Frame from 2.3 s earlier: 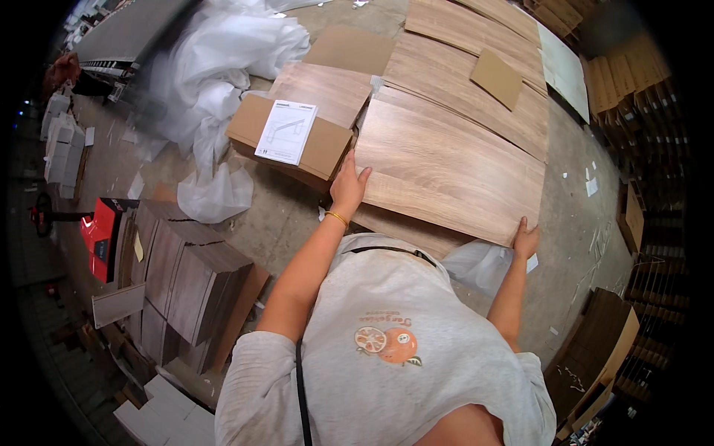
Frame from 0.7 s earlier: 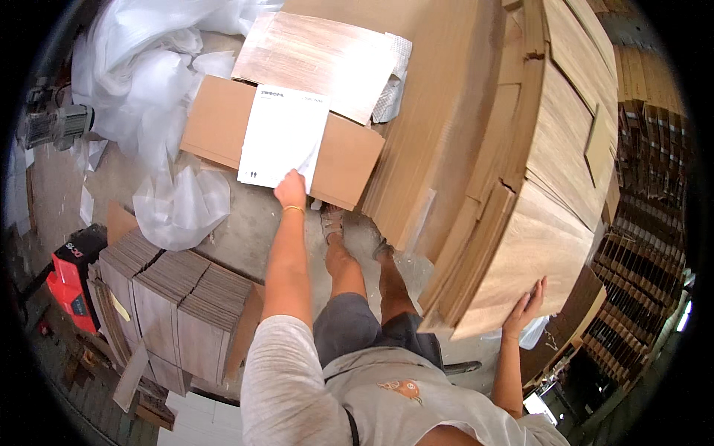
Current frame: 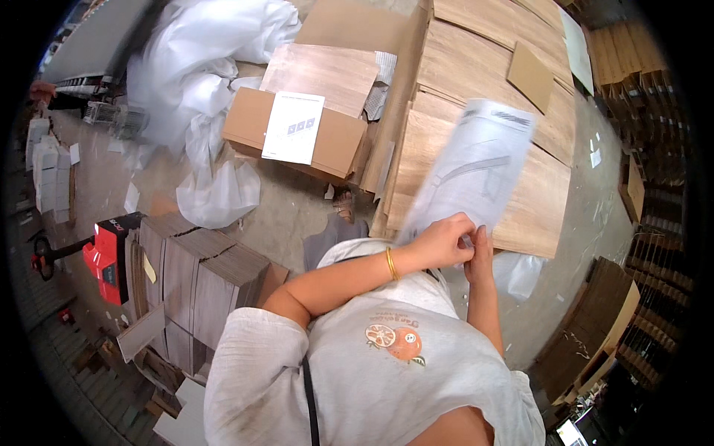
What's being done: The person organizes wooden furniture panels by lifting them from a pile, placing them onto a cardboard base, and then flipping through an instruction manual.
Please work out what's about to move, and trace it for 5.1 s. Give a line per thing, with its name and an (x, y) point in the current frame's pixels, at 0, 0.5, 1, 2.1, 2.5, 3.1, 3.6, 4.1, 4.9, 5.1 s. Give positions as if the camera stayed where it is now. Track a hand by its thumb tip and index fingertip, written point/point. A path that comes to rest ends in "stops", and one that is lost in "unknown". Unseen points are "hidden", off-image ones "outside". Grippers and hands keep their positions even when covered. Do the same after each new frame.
white instruction manual: (469, 173) (458, 190) (460, 192) (464, 189) (467, 196) (463, 196) (427, 177) (433, 181) (443, 184) (445, 185)
left hand: (471, 249)/(474, 236) (480, 241)/(471, 235) (478, 234)/(471, 233) (428, 224)/(428, 205) (433, 227)/(431, 212) (430, 229)/(428, 215) (332, 171)/(332, 175) (338, 177)/(330, 159) (436, 260)/(442, 238) (438, 254)/(449, 235)
right hand: (486, 227)/(470, 218) (483, 240)/(456, 229) (484, 249)/(473, 216) (406, 266)/(450, 213) (419, 261)/(452, 216) (443, 245)/(435, 220) (504, 218)/(502, 220) (401, 245)/(395, 232) (477, 248)/(474, 231) (477, 250)/(474, 228)

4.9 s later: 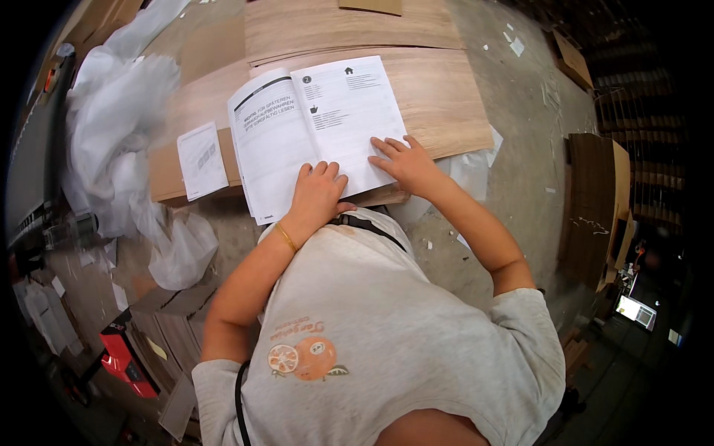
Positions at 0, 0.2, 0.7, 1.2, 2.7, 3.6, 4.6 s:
white instruction manual: (312, 134) (316, 134) (316, 133) (301, 129) (313, 124) (307, 122) (298, 128)
left hand: (349, 209)/(342, 185) (351, 202)/(349, 178) (338, 187)/(333, 181) (268, 205)/(267, 222) (296, 161)/(294, 167) (338, 196)/(336, 174) (267, 197)/(268, 205)
right hand: (396, 176)/(379, 161) (397, 178)/(378, 158) (404, 171)/(416, 120) (397, 183)/(385, 155) (372, 178)/(373, 125) (374, 170)/(375, 169) (399, 176)/(379, 160)

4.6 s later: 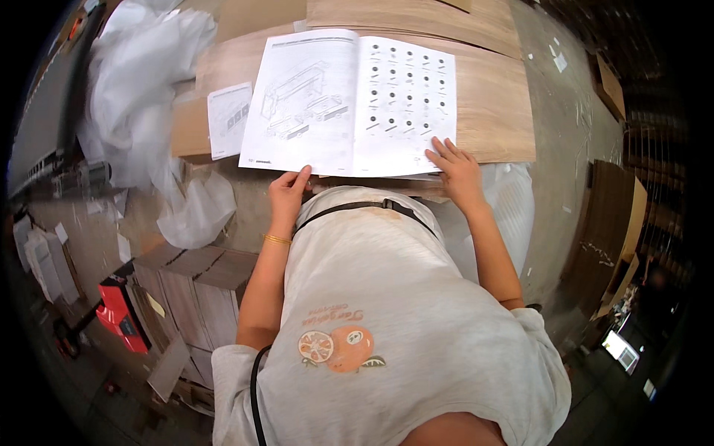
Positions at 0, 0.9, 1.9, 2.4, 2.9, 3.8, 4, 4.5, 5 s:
white instruction manual: (353, 105) (358, 105) (385, 106) (398, 106) (307, 107) (230, 160) (231, 158) (226, 165) (219, 140)
left hand: (307, 170)/(306, 179) (316, 171)/(318, 177) (294, 160)/(288, 159) (315, 156)/(315, 157) (234, 174)/(231, 173) (202, 199)/(197, 195) (200, 199)/(195, 195) (203, 202)/(198, 199) (201, 180)/(195, 177)
right hand: (445, 172)/(429, 154) (439, 185)/(437, 157) (463, 177)/(460, 150) (434, 164)/(428, 136) (427, 174)/(445, 134) (439, 163)/(446, 143) (438, 163)/(448, 139) (450, 166)/(449, 153) (443, 160)/(447, 144)

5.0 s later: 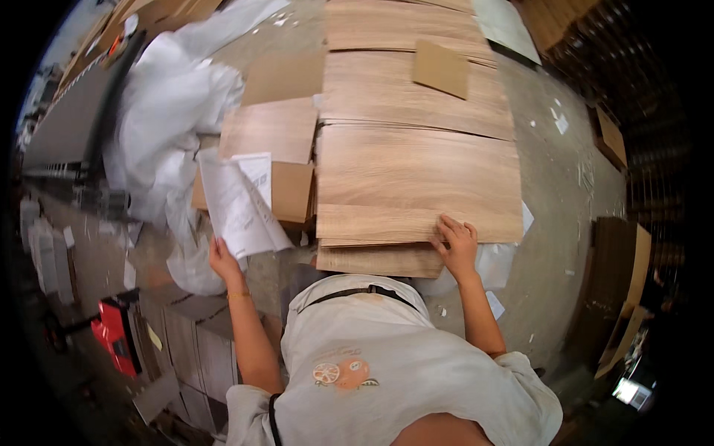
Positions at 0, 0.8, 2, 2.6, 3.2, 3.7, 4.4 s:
white instruction manual: (240, 207) (266, 205) (250, 191) stops
thin wood-grain panel: (269, 130) (269, 130) (251, 92) (383, 181) (412, 191) (406, 202) (405, 205)
left hand: (220, 239)/(214, 235) (226, 227)/(225, 228) (203, 220)/(200, 221) (265, 224)/(268, 216) (322, 220)/(302, 201) (319, 221)/(305, 202) (315, 218)/(305, 202)
right hand: (437, 241)/(441, 226) (250, 166)/(248, 155) (311, 76)/(316, 85) (491, 209)/(488, 211) (493, 213)/(502, 210) (496, 217)/(505, 214) (502, 221)/(507, 221)

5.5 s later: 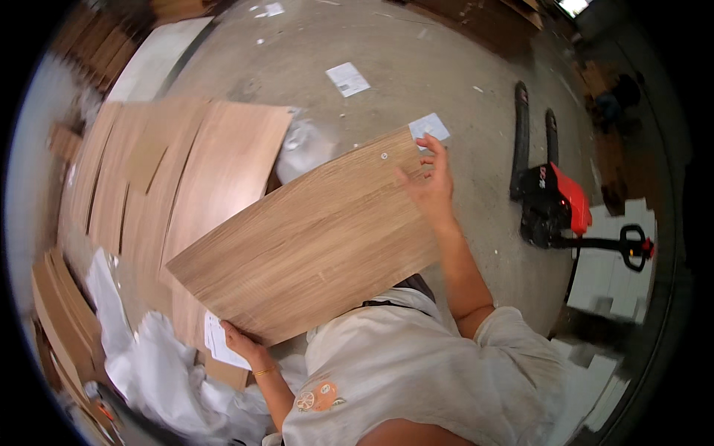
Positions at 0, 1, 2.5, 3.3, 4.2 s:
white instruction manual: (226, 343) (226, 343) (226, 343) (226, 343) (247, 330)
thin wood-grain panel: (307, 240) (412, 146) (251, 439) (182, 345) (189, 343)
left hand: (221, 322)/(231, 313) (348, 191)/(355, 209) outside/(337, 437) (199, 374)/(205, 369) (269, 362)/(275, 365)
right hand: (405, 167)/(428, 143) (487, 93)/(494, 89) (193, 372)/(172, 365) (314, 355)/(317, 349) (274, 332)/(272, 323)

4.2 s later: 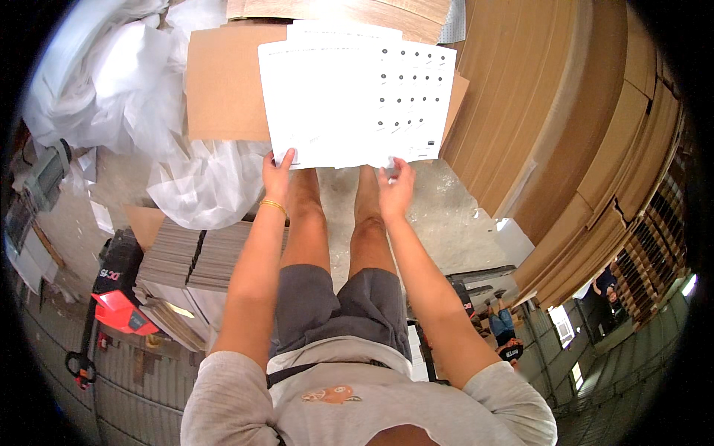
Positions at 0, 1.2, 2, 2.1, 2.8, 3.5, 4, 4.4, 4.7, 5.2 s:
left hand: (292, 151)/(277, 150) (275, 157)/(274, 154) (259, 159)/(255, 151) (256, 161)/(253, 154) (369, 208)/(370, 200) outside/(455, 438) outside (456, 435)/(463, 421) (462, 435)/(468, 422) (466, 432)/(470, 416)
right hand: (382, 171)/(395, 162) (384, 177)/(381, 147) (372, 230)/(377, 216) (373, 236)/(377, 222) (474, 273)/(477, 264) (436, 225)/(428, 221) (429, 235)/(423, 229) (517, 264)/(547, 262) (534, 272)/(567, 270) (500, 250)/(531, 243)

